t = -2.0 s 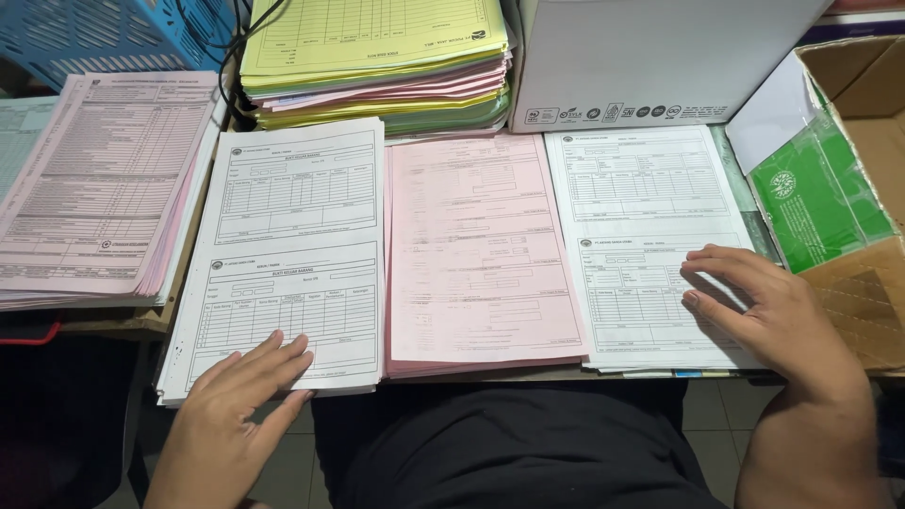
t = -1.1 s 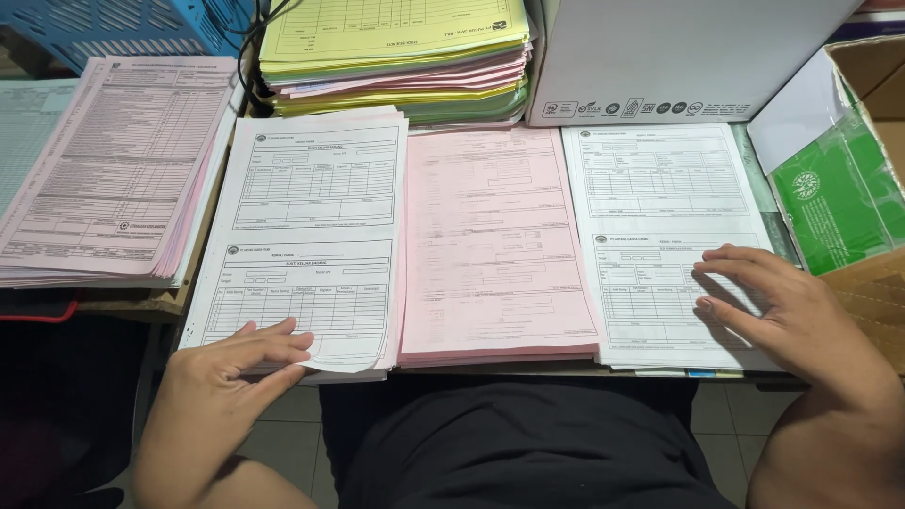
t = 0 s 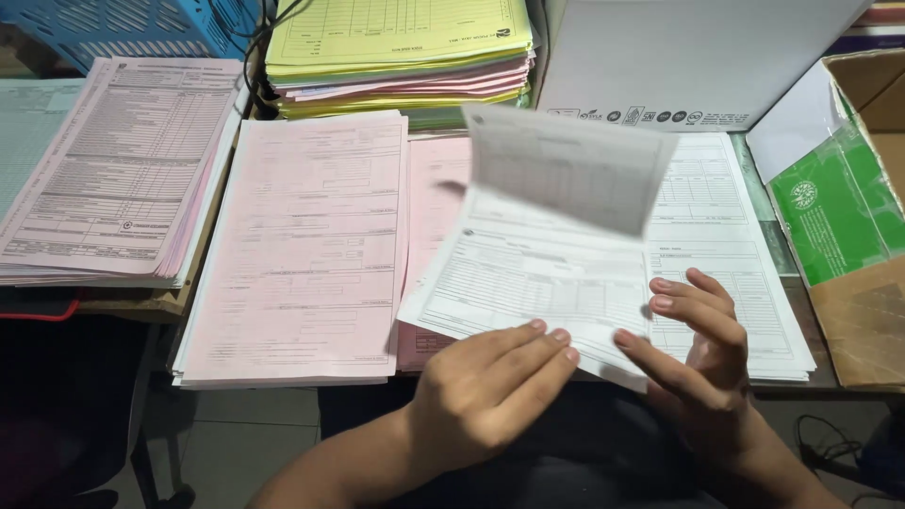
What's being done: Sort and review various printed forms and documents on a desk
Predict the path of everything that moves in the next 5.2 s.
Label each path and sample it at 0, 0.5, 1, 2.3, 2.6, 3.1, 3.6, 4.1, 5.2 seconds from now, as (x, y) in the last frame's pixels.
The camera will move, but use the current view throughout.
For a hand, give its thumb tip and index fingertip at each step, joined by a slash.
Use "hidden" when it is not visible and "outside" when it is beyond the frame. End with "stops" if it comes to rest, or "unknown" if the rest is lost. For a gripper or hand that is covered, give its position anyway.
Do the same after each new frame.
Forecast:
white form with round logos: (549, 240) (655, 239) (676, 241) stops
pink form sheet: (304, 243) (304, 243) (304, 243) (304, 243) (304, 243) (309, 241) (428, 237) (511, 242) (495, 243)
left hand: (563, 369)/(570, 356) (529, 364)/(518, 303) (531, 367)/(524, 317) (549, 393)/(550, 341) (345, 357)/(362, 340) (290, 372)/(310, 341) (522, 355)/(514, 357) (546, 354)/(558, 355) (518, 336)/(534, 340)
right hand: (647, 373)/(621, 335) (784, 341)/(759, 302) (814, 319)/(787, 283) (718, 323)/(719, 324) (675, 301)/(678, 284) (671, 304)/(668, 287) (668, 310)/(665, 286) stops

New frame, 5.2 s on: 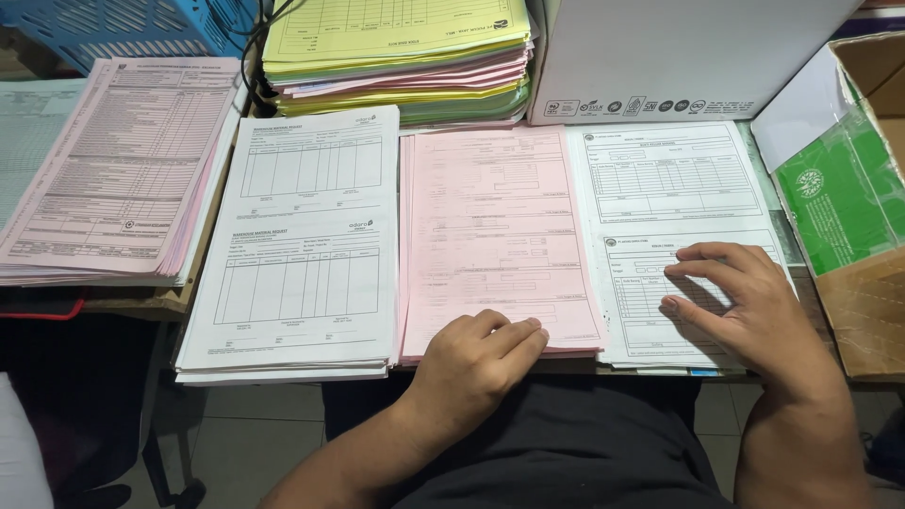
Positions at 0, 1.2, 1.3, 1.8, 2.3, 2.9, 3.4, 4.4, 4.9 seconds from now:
white form with tall table columns: (301, 232) (301, 232) (301, 232) (301, 232) (301, 232) (301, 232) (294, 240) (321, 242) (597, 243)
left hand: (520, 329)/(536, 333) (523, 359)/(521, 335) (522, 362)/(520, 340) (518, 371)/(522, 348) (521, 384)/(528, 350) (347, 379)/(353, 350) (336, 355)/(332, 345) (392, 355)/(421, 325) (571, 370)/(568, 325)
right hand: (667, 304)/(668, 273) (666, 303)/(665, 274) (666, 302)/(665, 274) (668, 302)/(666, 275) (669, 292)/(673, 269) (670, 308)/(666, 288) (666, 320)/(662, 300) (653, 322)/(646, 283) (701, 334)/(695, 306)

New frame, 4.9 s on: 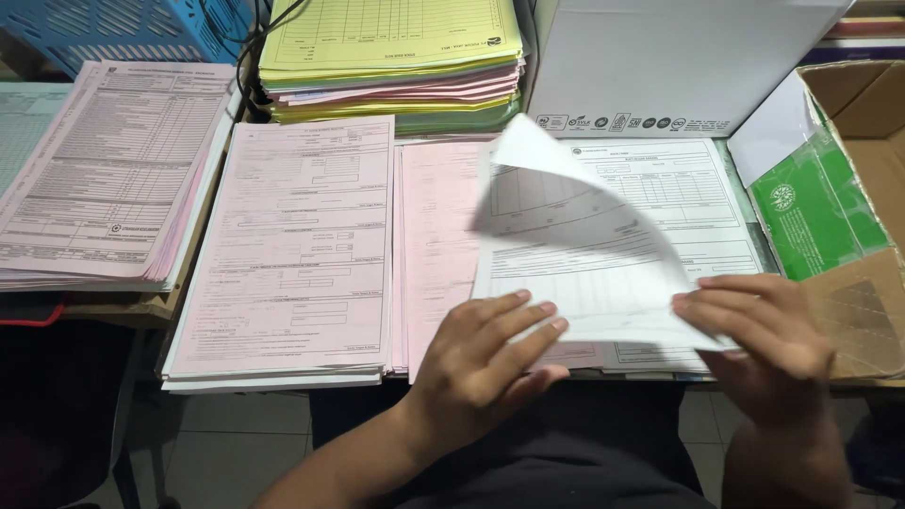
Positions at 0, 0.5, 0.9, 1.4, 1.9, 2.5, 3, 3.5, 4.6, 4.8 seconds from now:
pink form sheet: (445, 252) (445, 252) (445, 252) (445, 252) (445, 252) (481, 244) (481, 245) (487, 238) (533, 169) (558, 172)
white form with tall table columns: (587, 247) (655, 240) (654, 244) (664, 242) stops
stack of pink forms: (445, 252) (445, 252) (445, 252) (445, 252) (445, 252) (481, 246) (481, 246) (487, 238) (533, 169) (558, 172)
left hand: (562, 370)/(559, 326) (532, 383)/(495, 294) (519, 384)/(495, 308) (506, 354)/(500, 309) (511, 345)/(525, 321) (495, 337)/(521, 332) (521, 346)/(514, 321) (501, 328)/(487, 285) (458, 250)/(381, 200) (432, 234)/(425, 234)
right hand: (684, 336)/(678, 310) (803, 340)/(771, 299) (771, 342)/(716, 311) (687, 401)/(681, 321) (594, 349)/(596, 343) (591, 357)/(586, 346) (602, 352)/(590, 339) (626, 301)/(594, 263) (623, 258)/(672, 176) (625, 243)/(674, 188)

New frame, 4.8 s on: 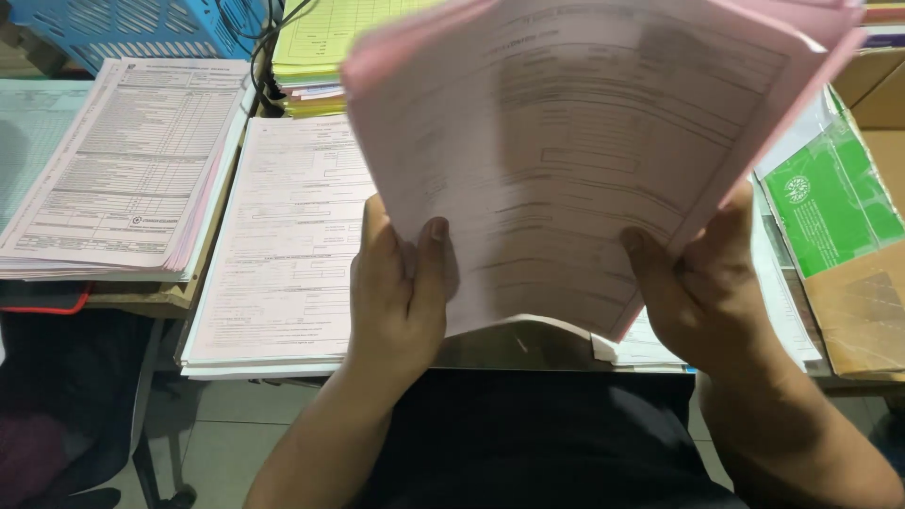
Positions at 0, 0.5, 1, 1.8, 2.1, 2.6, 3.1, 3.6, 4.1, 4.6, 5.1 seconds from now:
pink form sheet: (566, 163) (656, 162) (678, 193) (658, 222) (659, 219) (599, 264) (537, 237) (565, 292) (521, 243) (533, 239) (557, 195)
stack of pink forms: (566, 163) (656, 162) (678, 193) (658, 222) (659, 219) (599, 264) (537, 237) (565, 292) (521, 243) (533, 239) (557, 195)
left hand: (437, 226)/(430, 227) (468, 241)/(415, 168) (457, 252)/(454, 245) (465, 270)/(428, 221) (457, 267)/(442, 221) (440, 265)/(445, 229) (408, 262)/(405, 236) (408, 327)/(416, 324) (414, 291)/(445, 288) (512, 344)/(534, 356) (500, 409)/(507, 349)
right hand: (636, 237)/(688, 179) (671, 193)/(711, 126) (747, 226)/(807, 167) (757, 246)/(819, 200) (750, 252)/(794, 188) (806, 232)/(817, 150) (752, 269)/(720, 184) (730, 231)/(766, 147) (774, 220)/(667, 174) (596, 266)/(595, 196) (631, 257)/(663, 176)

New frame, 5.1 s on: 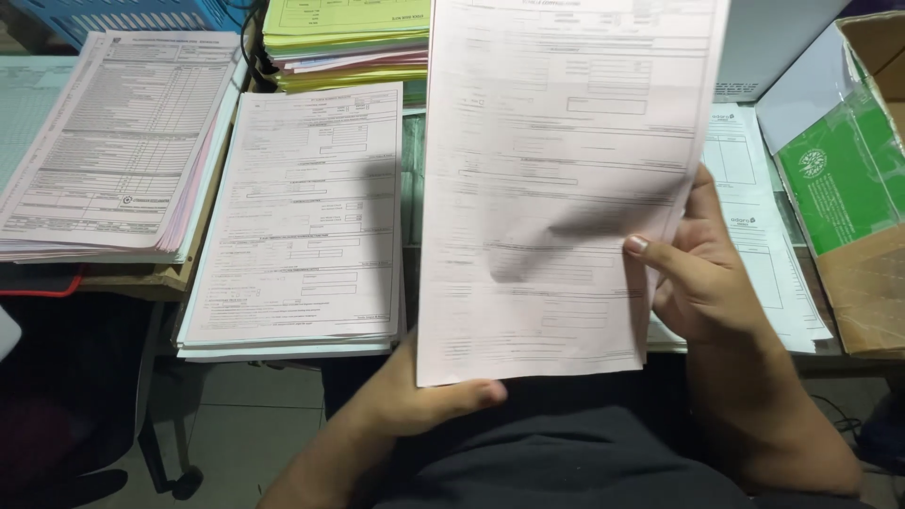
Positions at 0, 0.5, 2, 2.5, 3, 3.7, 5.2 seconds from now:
pink form sheet: (559, 177) (582, 120) (504, 225) (496, 225) (493, 231) stops
stack of pink forms: (559, 177) (582, 120) (504, 225) (496, 225) (493, 231) stops
left hand: (500, 392)/(507, 333) (471, 232)/(463, 241) (523, 370)/(531, 338) (512, 357)/(526, 326) (514, 351)/(523, 343) (516, 365)/(529, 333) (600, 388)/(596, 323)
right hand: (633, 240)/(667, 157) (648, 211)/(717, 116) (566, 237)/(570, 175) (547, 247)/(566, 187) (561, 234)/(590, 167) (551, 253)/(550, 205) (731, 233)/(769, 197)

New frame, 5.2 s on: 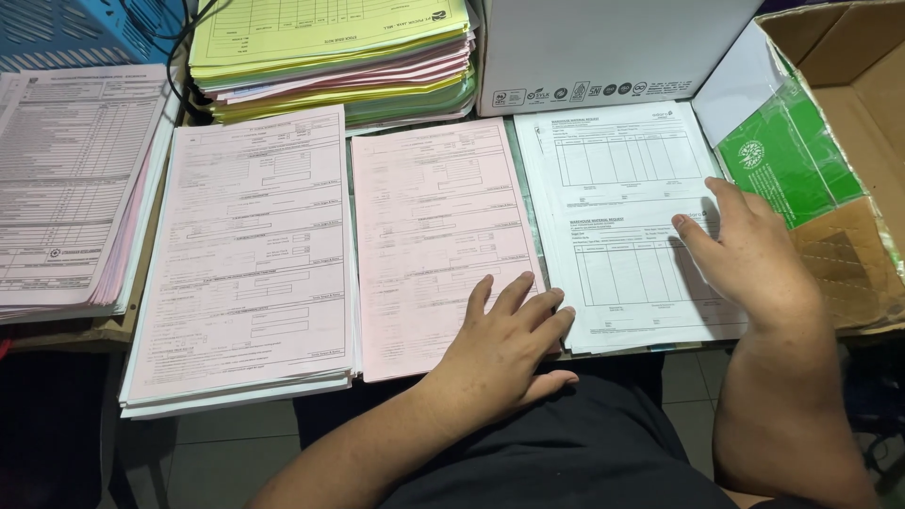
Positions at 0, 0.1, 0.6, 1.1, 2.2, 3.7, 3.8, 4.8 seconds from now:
white form with tall table columns: (632, 216) (632, 216) (611, 216) (601, 218) (605, 218) (605, 216) (606, 215) (656, 187)
stack of white forms: (632, 219) (632, 219) (617, 220) (610, 221) (610, 220) (611, 219) (611, 217) (656, 187)
left hand: (574, 381)/(564, 318) (575, 381)/(567, 320) (563, 370)/(567, 315) (561, 371)/(564, 297) (575, 381)/(559, 287) (587, 366)/(574, 277) (595, 365)/(579, 277) (551, 354)/(564, 341)
right hand: (681, 219)/(712, 182) (682, 215)/(712, 180) (678, 264)/(677, 208) (627, 354)/(592, 282) (639, 347)/(608, 262) (616, 352)/(602, 258) (616, 356)/(600, 258) (733, 244)/(722, 207)

